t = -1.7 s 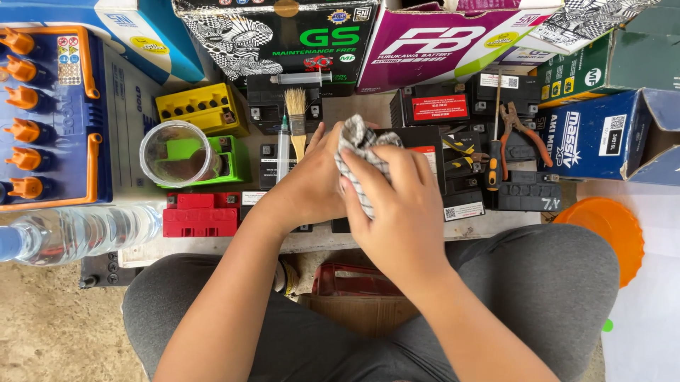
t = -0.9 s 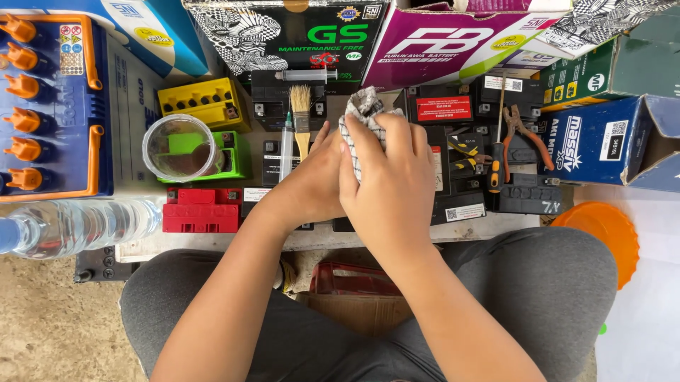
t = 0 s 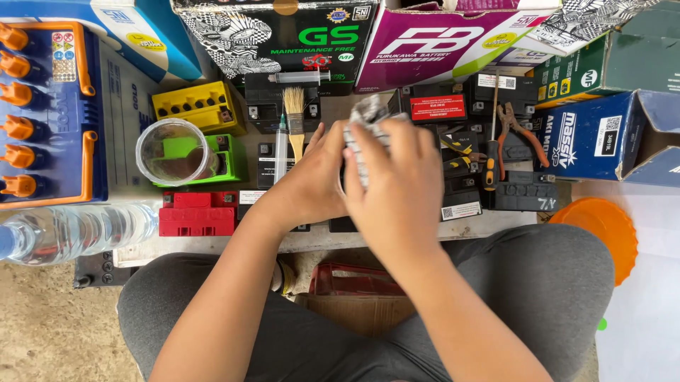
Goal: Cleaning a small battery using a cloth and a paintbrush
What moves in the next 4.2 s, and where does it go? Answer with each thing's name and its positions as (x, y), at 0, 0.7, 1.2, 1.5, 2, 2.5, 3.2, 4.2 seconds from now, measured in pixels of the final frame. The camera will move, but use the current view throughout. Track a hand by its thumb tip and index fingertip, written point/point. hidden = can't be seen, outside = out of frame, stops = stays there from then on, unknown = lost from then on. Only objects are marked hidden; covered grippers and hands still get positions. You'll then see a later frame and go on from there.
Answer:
white checkered cloth: (368, 131) (418, 137) (389, 174) (409, 140) (384, 178) (373, 125) (415, 156) (382, 153)
left hand: (362, 199)/(365, 136) (375, 210)/(369, 132) (371, 210)/(372, 130) (374, 209)/(371, 130) (373, 211)/(372, 132) (371, 201)/(365, 139) (376, 211)/(372, 130) (373, 204)/(368, 133)
right hand: (352, 152)/(354, 126) (402, 153)/(406, 127) (373, 197)/(370, 171) (391, 162)/(394, 132) (370, 204)/(366, 179) (357, 137)/(360, 113) (401, 176)/(400, 154) (369, 175)/(370, 152)

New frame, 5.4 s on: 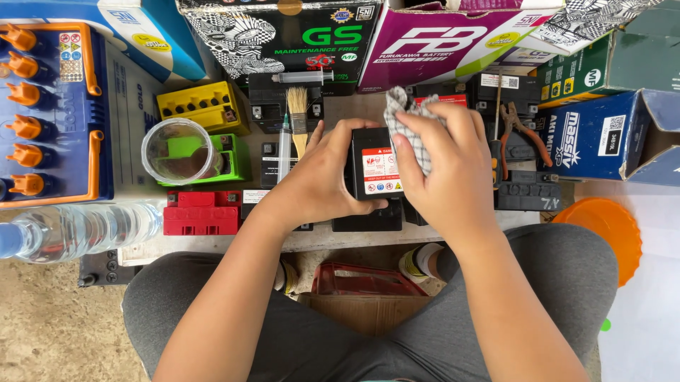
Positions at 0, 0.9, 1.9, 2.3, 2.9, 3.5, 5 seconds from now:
small black battery with red and white label: (393, 162) (414, 165) (431, 149) (421, 153) (392, 157) (397, 155) (387, 161)
white checkered cloth: (409, 125) (457, 161) (495, 179) (474, 184) (433, 157) (399, 190) (390, 126)
left hand: (382, 209)/(372, 130) (418, 218)/(410, 108) (449, 201)/(431, 106) (432, 203)/(403, 113) (406, 209)/(380, 114) (394, 196)/(383, 120) (395, 208)/(378, 125)
right hand: (400, 136)/(402, 113) (461, 156)/(455, 137) (510, 149)/(498, 142) (484, 166)/(470, 149) (423, 165)/(420, 143) (387, 213)/(382, 193) (379, 132)/(385, 113)

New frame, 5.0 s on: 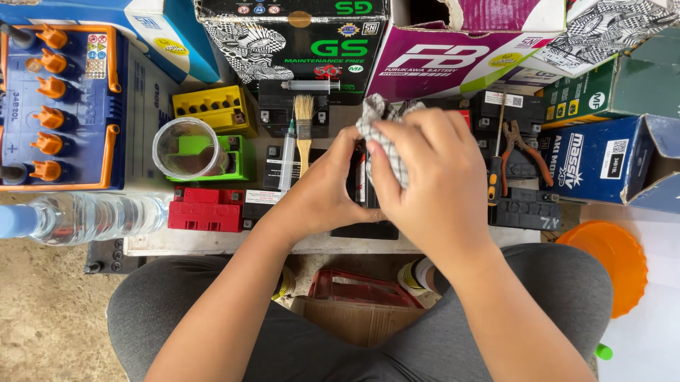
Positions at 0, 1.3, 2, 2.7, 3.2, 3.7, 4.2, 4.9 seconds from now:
small black battery with red and white label: (382, 170) (393, 163) (394, 162) (403, 166) (390, 167) (366, 200) (347, 181) (342, 187)
white checkered cloth: (384, 136) (384, 193) (434, 170) (457, 159) (442, 165) (405, 210) (371, 229) (360, 238)
left hand: (388, 216)/(376, 135) (385, 207)/(379, 130) (402, 217)/(366, 143) (410, 206)/(399, 105) (402, 199)/(388, 134) (343, 166)/(380, 175) (303, 136)/(369, 159) (287, 128)/(359, 155)
right hand: (373, 141)/(379, 124) (371, 213)/(373, 192) (435, 183)/(437, 161) (473, 173)/(475, 149) (452, 178)/(452, 153) (407, 227)/(403, 198) (369, 251)/(361, 231) (358, 252)/(343, 225)

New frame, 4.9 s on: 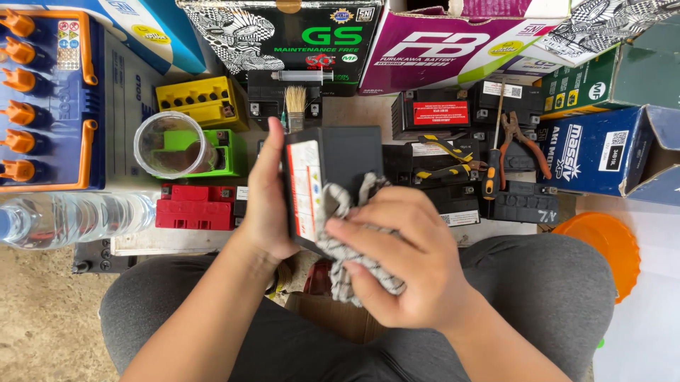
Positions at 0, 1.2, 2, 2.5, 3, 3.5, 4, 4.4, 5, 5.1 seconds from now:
small black battery with red and white label: (335, 184) (360, 218) (353, 216) (316, 174) (364, 215) (327, 168) (363, 207) (321, 164) (360, 211) (355, 204)
white checkered cloth: (354, 240) (410, 176) (406, 179) (358, 216) (418, 168) (361, 211) (412, 170) (361, 212) (417, 168) (406, 172)
left hand: (275, 121)/(352, 150) (320, 148)/(379, 172) (314, 142)/(377, 180) (254, 120)/(336, 136) (321, 146)/(380, 169) (271, 109)/(343, 128) (319, 136)/(377, 156) (262, 108)/(338, 122) (319, 135)/(378, 160) (311, 128)/(376, 147)
right hand: (352, 255)/(336, 227) (415, 169)/(408, 144) (416, 165)/(409, 143) (359, 213)/(351, 191) (430, 150)/(425, 132) (359, 211)/(352, 191) (425, 152)/(420, 134) (362, 210)/(354, 191) (431, 156)/(428, 138) (413, 160)/(410, 141)

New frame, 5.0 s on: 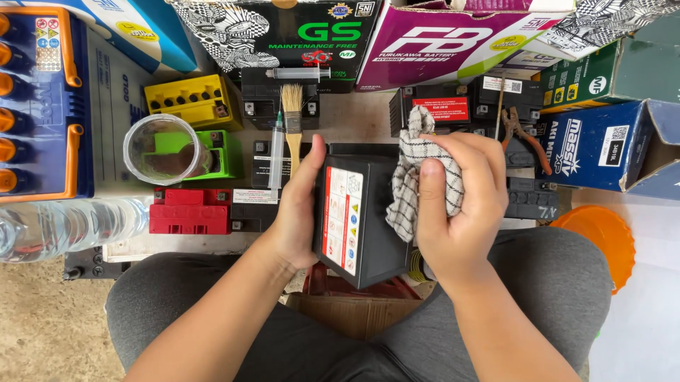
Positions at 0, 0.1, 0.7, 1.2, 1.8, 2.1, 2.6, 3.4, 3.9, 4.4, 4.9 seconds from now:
small black battery with red and white label: (361, 215) (356, 209) (320, 164) (339, 188) (337, 193) (320, 170) (362, 206) (374, 218) (322, 167) (358, 200) (323, 150)
white checkered cloth: (421, 173) (409, 177) (352, 223) (375, 218) (381, 204) (366, 224) (423, 174) (428, 175) (371, 203) (420, 176) (387, 211)
left hand: (318, 139)/(378, 162) (309, 132)/(376, 149) (254, 123)/(330, 124) (278, 124)/(361, 141) (275, 127)/(364, 145) (250, 111)/(321, 113) (307, 138)/(382, 152) (324, 155)/(392, 169) (248, 104)/(326, 127) (343, 160)/(367, 166) (301, 123)/(326, 111)
right hand: (435, 161)/(431, 142) (417, 165)/(413, 145) (347, 251)/(344, 220) (368, 215)/(365, 190) (378, 196)/(377, 173) (358, 222)/(355, 203) (433, 158)/(434, 141) (437, 154)/(437, 141) (370, 190)/(370, 175) (433, 153)/(422, 140) (374, 191)/(380, 182)

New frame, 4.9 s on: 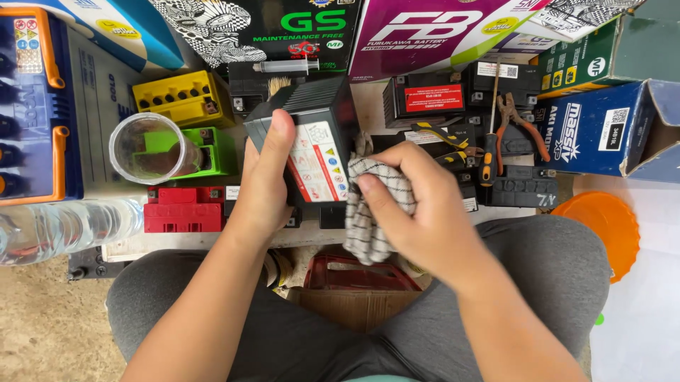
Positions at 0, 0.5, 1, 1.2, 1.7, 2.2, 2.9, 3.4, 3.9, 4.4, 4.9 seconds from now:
small black battery with red and white label: (308, 143) (371, 145) (373, 162) (372, 161) (364, 165) (363, 163) (363, 163) (368, 164) (359, 161) (383, 162) (353, 170)
white checkered cloth: (375, 204) (456, 147) (404, 176) (440, 168) (393, 160) (442, 168) (397, 166) (459, 163) (484, 146) (498, 134) (432, 139)
left hand: (283, 116)/(311, 103) (388, 178)/(350, 109) (385, 196)/(358, 125) (382, 208)/(348, 126) (380, 207)/(345, 125) (387, 237)/(333, 100) (362, 222)/(333, 100) (355, 207)/(352, 127) (358, 203)/(365, 120) (371, 203)/(383, 124) (401, 265)/(368, 81)
right hand: (361, 183)/(367, 174) (468, 122)/(470, 110) (398, 161)/(394, 139) (435, 149)/(442, 128) (379, 153)/(381, 122) (454, 151)/(457, 122) (401, 172)/(392, 140) (448, 144)/(444, 126) (493, 120)/(492, 101) (533, 109)/(528, 94) (511, 174)/(463, 80)

